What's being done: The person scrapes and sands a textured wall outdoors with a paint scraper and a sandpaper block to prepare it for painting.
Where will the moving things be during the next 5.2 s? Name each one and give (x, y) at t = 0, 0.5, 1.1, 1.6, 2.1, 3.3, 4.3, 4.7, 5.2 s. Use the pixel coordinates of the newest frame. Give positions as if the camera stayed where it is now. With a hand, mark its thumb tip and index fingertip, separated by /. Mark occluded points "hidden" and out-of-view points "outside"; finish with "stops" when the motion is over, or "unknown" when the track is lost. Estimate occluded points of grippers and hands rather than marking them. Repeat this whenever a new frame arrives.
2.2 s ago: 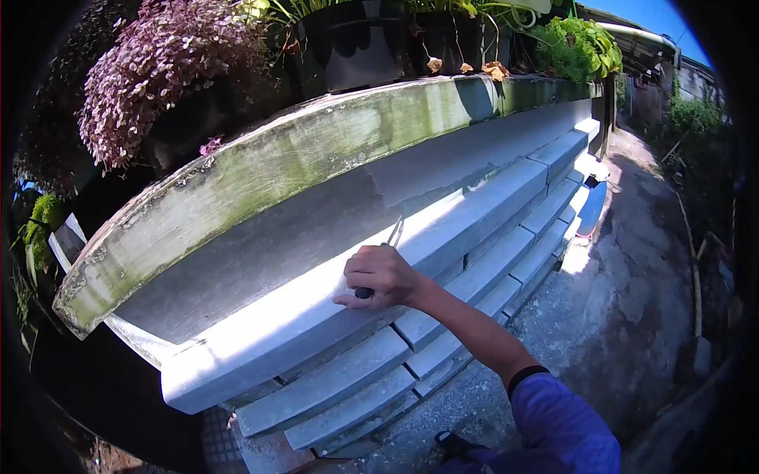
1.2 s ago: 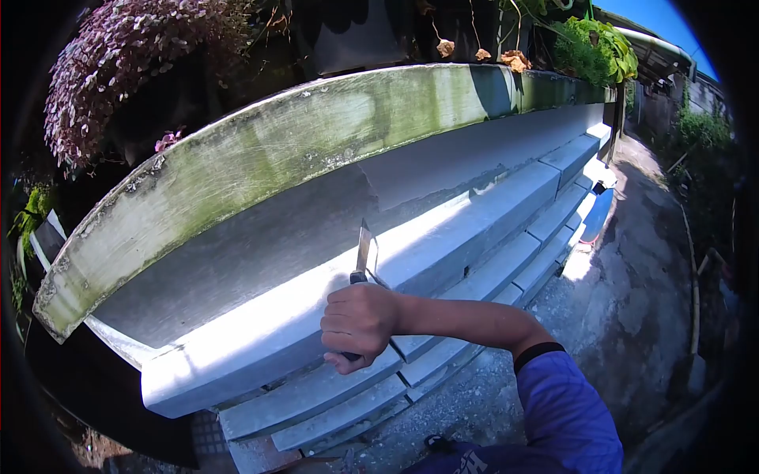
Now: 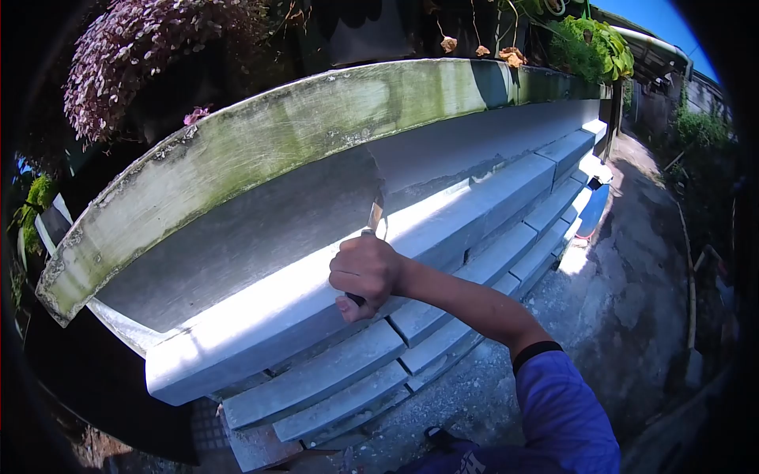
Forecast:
paint scraper with black and yellow handle: (368, 237) (370, 236) (374, 257) (372, 267) (383, 244) (375, 240) (379, 241) (384, 256) (393, 255)
folded sandpaper block: hidden hidden (344, 450) (344, 450) (345, 449) (344, 455) (333, 446) (349, 438) (358, 435)
left hand: (363, 472)/(359, 470) (365, 471)/(359, 465) (363, 466)/(355, 460) (364, 465)/(353, 456) (362, 464)/(352, 456) (362, 470)/(352, 461) (357, 458)/(345, 449) (370, 452)/(354, 444) (379, 447)/(369, 438)
right hand: (338, 299)/(358, 284) (347, 298)/(360, 283) (362, 336)/(375, 314) (358, 342)/(372, 322) (362, 314)/(376, 292) (353, 316)/(368, 291) (353, 305)/(367, 284) (371, 325)/(380, 298) (382, 329)/(390, 302)

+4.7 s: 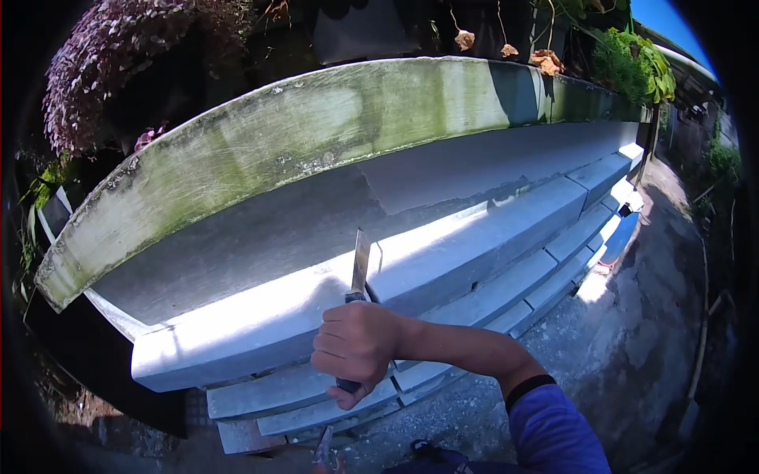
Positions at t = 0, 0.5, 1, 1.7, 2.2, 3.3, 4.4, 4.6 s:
paint scraper with black and yellow handle: (356, 299) (371, 294) (386, 315) outside (481, 451) (365, 281) (365, 286) (367, 276)
folded sandpaper block: (324, 447) (335, 444) (347, 460) outside outside (332, 458) outside outside
left hand: (341, 465)/(327, 453) (353, 460)/(345, 449) outside/(359, 467) outside outside (342, 466)/(334, 463) outside outside
right hand: (328, 372)/(342, 346) (343, 375)/(357, 348) (362, 405)/(374, 374) outside (469, 461)/(471, 448) (319, 346)/(322, 341) (318, 347)/(335, 342) (321, 331)/(333, 324)

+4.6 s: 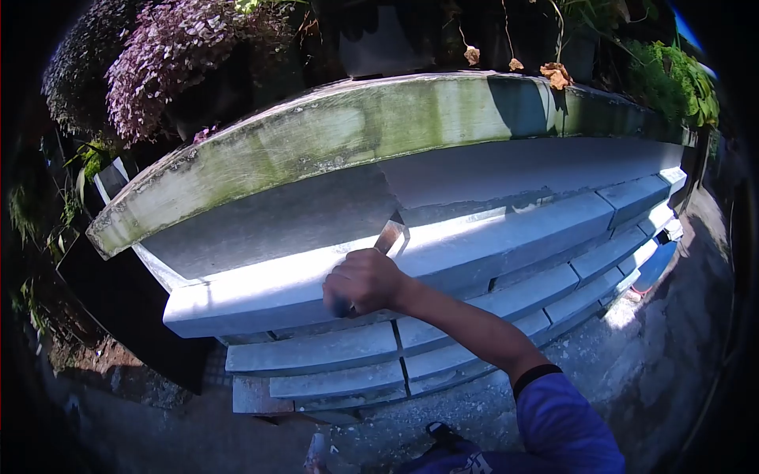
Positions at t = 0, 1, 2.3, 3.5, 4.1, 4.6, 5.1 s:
paint scraper with black and yellow handle: (374, 258) (511, 389) (462, 260) (400, 270) (367, 268) (375, 255) (372, 267)
folded sandpaper block: (315, 450) (310, 471) (271, 382) (309, 297) stops
left hand: (320, 458)/(317, 454) outside (321, 395)/(275, 384) (332, 307)/(317, 282) stops
right hand: (328, 298)/(338, 293) (517, 374)/(517, 377) (463, 287)/(488, 268) (370, 301)/(373, 287) (336, 337)/(346, 306) (346, 325)/(366, 292) (339, 338)/(352, 316)

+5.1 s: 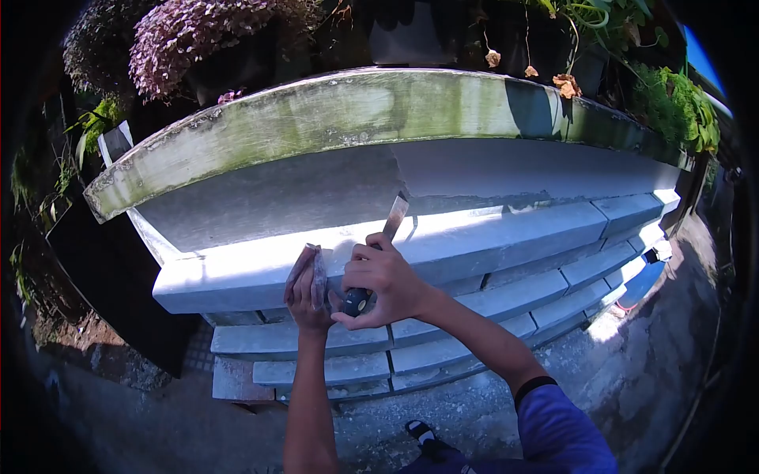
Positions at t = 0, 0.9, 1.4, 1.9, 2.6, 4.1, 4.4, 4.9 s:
paint scraper with black and yellow handle: (381, 246) (368, 247) (371, 234) (379, 238) (364, 256) (371, 247) (368, 256) (380, 242)
right hand: (341, 317)/(357, 295) (324, 319)/(340, 293) (329, 297)/(347, 274) (337, 298)/(355, 276) (326, 326)/(344, 301) (330, 316)/(350, 288) (327, 331)/(348, 300) (334, 312)/(355, 282)

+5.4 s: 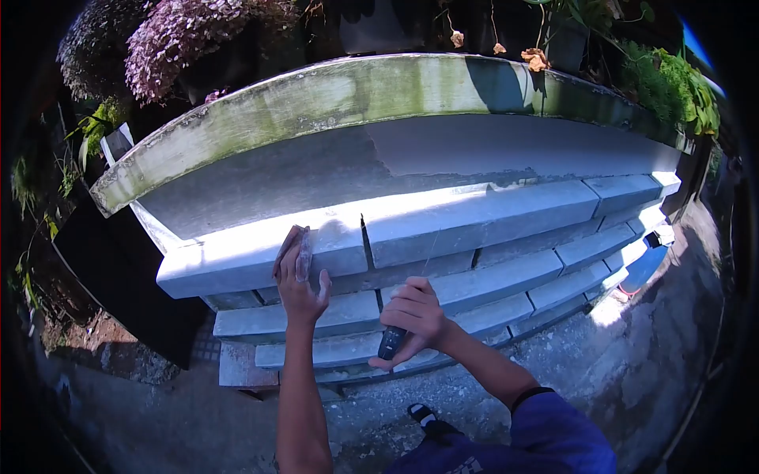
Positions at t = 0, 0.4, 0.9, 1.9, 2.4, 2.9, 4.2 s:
paint scraper with black and yellow handle: (407, 308) (496, 437) (532, 427) (576, 369) (517, 400) (434, 407) (400, 150)
folded sandpaper block: (298, 252) (297, 251) (301, 251) (346, 341) (355, 443) (327, 470) (323, 441)
left hand: (321, 274)/(307, 241) (321, 274)/(303, 242) (320, 268)/(309, 239) (366, 341)/(349, 324) (356, 447)/(359, 452) (331, 473)/(327, 468) (331, 451)/(324, 444)
right hand: (371, 354)/(390, 322) (475, 445)/(491, 435) (513, 431)/(530, 427) (566, 370)/(571, 372) (515, 396)/(519, 395) (443, 410)/(447, 404) (388, 119)/(395, 141)

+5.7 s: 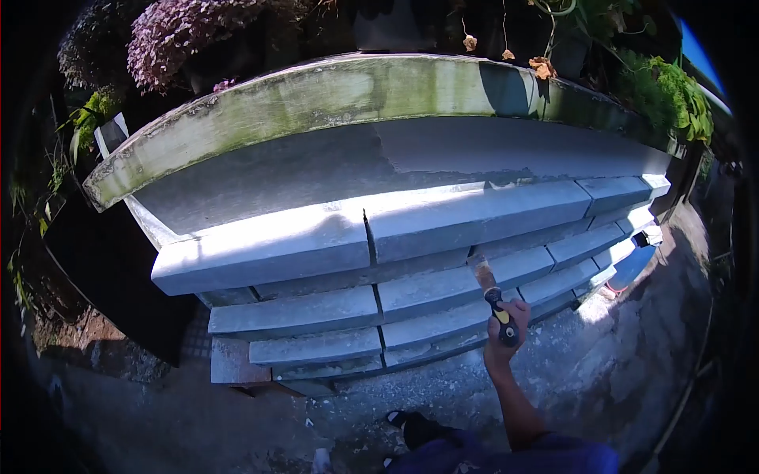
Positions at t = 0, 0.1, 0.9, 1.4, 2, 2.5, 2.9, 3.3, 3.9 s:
paint scraper with black and yellow handle: (495, 299) (504, 314) (449, 381) (485, 258) (448, 181) (431, 190) (454, 269) (429, 270) (366, 225)
folded sandpaper block: (320, 460) (319, 459) (338, 444) (367, 406) (327, 395) (312, 404) (312, 416) (224, 366) (232, 256)
left hand: (326, 462)/(320, 456) (325, 461)/(319, 456) (345, 449)/(337, 444) (370, 420)/(361, 417) (334, 403)/(325, 402) (319, 414)/(309, 417) (320, 426)/(307, 425) (243, 382)/(233, 378) (251, 275)/(242, 241)
right hand: (488, 315)/(500, 305) (501, 327)/(507, 319) (461, 389)/(455, 392) (494, 270)/(493, 260) (454, 190)/(456, 175) (443, 199)/(447, 185) (454, 288)/(466, 266) (429, 288)/(439, 261) (353, 221)/(382, 200)

